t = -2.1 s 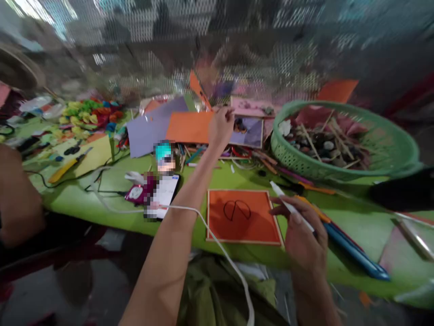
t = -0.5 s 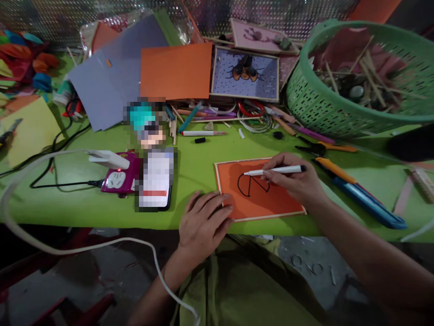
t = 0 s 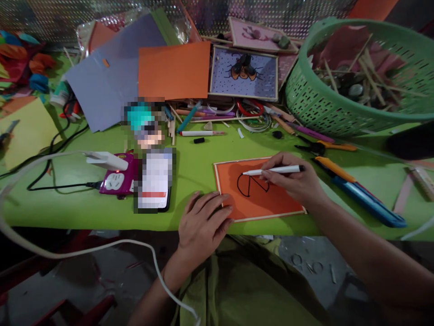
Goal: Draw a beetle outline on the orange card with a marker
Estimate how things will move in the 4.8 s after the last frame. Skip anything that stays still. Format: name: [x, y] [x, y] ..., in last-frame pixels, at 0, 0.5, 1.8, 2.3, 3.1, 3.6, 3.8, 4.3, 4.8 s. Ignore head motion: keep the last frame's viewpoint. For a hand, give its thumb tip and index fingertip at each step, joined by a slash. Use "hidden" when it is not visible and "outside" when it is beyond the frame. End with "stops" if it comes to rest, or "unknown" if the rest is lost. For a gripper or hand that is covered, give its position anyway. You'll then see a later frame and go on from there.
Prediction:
white marker with black tip: [273, 170] [272, 169] [280, 166] [286, 167] [299, 168] [300, 161] [296, 163] [292, 163] [293, 161]
right hand: [258, 172]/[262, 173] [257, 172]/[261, 170] [263, 163]/[270, 168] [271, 166]/[276, 170] [281, 165]/[287, 170] [291, 159]/[296, 161] [290, 158]/[290, 164] [288, 156]/[285, 164] [285, 157]/[285, 161]

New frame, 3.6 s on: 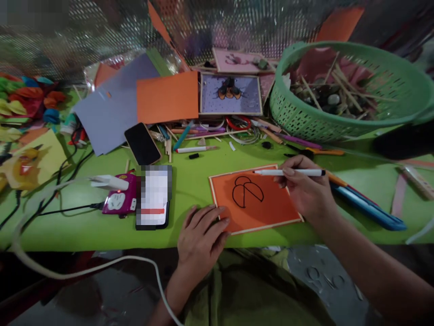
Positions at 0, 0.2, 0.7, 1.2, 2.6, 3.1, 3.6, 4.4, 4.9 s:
white marker with black tip: [289, 172] [285, 174] [282, 174] [282, 172] [263, 176] [261, 176] [261, 175] [263, 175] [278, 172]
right hand: [279, 170]/[285, 172] [278, 169]/[281, 174] [276, 168]/[277, 175] [273, 169]/[275, 172] [246, 180]/[255, 179] [245, 179]/[253, 179] [245, 178]/[253, 178] [248, 176]/[256, 178] [261, 172]/[270, 175]

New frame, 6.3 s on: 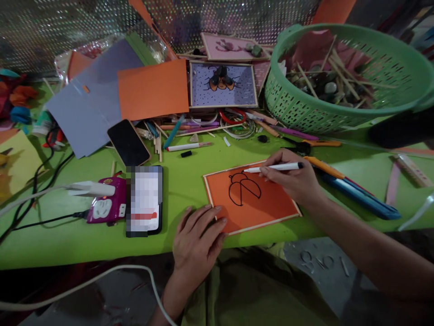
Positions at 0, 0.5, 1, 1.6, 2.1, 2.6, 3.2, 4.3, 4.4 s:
white marker with black tip: [273, 168] [275, 169] [275, 168] [274, 168] [277, 166] [261, 173] [259, 173] [270, 168] [278, 165]
right hand: [255, 169]/[264, 171] [256, 170]/[266, 172] [257, 168]/[266, 171] [255, 169]/[264, 172] [260, 166]/[268, 168] [242, 176]/[253, 177] [240, 177]/[251, 177] [252, 171]/[261, 170] [260, 167]/[269, 166]

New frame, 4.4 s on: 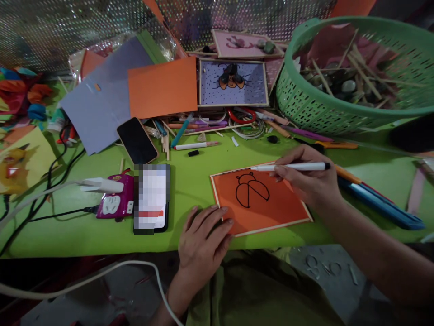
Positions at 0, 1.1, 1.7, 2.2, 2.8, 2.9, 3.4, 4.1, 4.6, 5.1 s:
white marker with black tip: [290, 167] [304, 163] [303, 162] [286, 170] [277, 178] [277, 178] [276, 179] [276, 178] [276, 180] [270, 179]
right hand: [271, 169]/[279, 168] [295, 160]/[294, 164] [290, 161]/[289, 160] [278, 171]/[274, 169] [263, 180]/[267, 182] [262, 180]/[267, 183] [262, 179]/[266, 182] [261, 179]/[266, 183] [262, 179]/[265, 183] [255, 181]/[260, 181]

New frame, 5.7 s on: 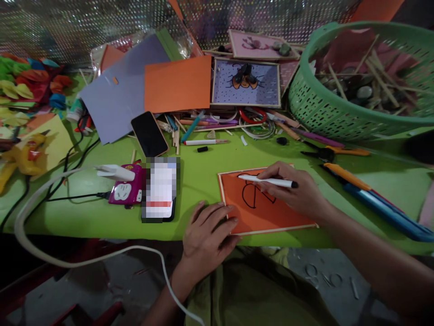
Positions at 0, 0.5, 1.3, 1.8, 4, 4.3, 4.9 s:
white marker with black tip: [268, 180] [279, 179] [285, 177] [283, 176] [300, 173] stops
right hand: [254, 182]/[258, 183] [266, 180]/[268, 180] [270, 176]/[274, 181] [270, 176]/[272, 180] [285, 173]/[291, 177] stops

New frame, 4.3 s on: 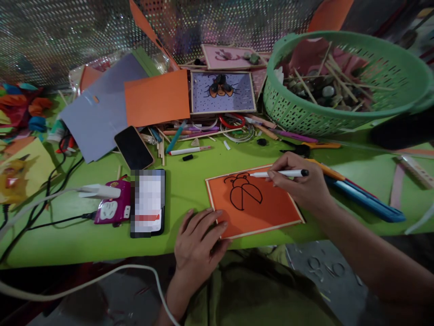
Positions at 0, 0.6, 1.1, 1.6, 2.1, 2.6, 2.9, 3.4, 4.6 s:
white marker with black tip: [279, 174] [280, 173] [254, 182] [255, 181] [286, 167] stops
left hand: [222, 233]/[227, 225] [226, 234]/[226, 226] [228, 235]/[227, 227] [228, 235]/[228, 227] [225, 231]/[227, 223] [224, 230]/[226, 218] stops
right hand: [268, 175]/[273, 178] [267, 172]/[273, 177] [241, 184]/[246, 184] [242, 184]/[248, 183] [281, 166]/[281, 165] [276, 169]/[274, 169] [276, 167]/[274, 168] [281, 164]/[277, 166] [282, 165]/[274, 167]

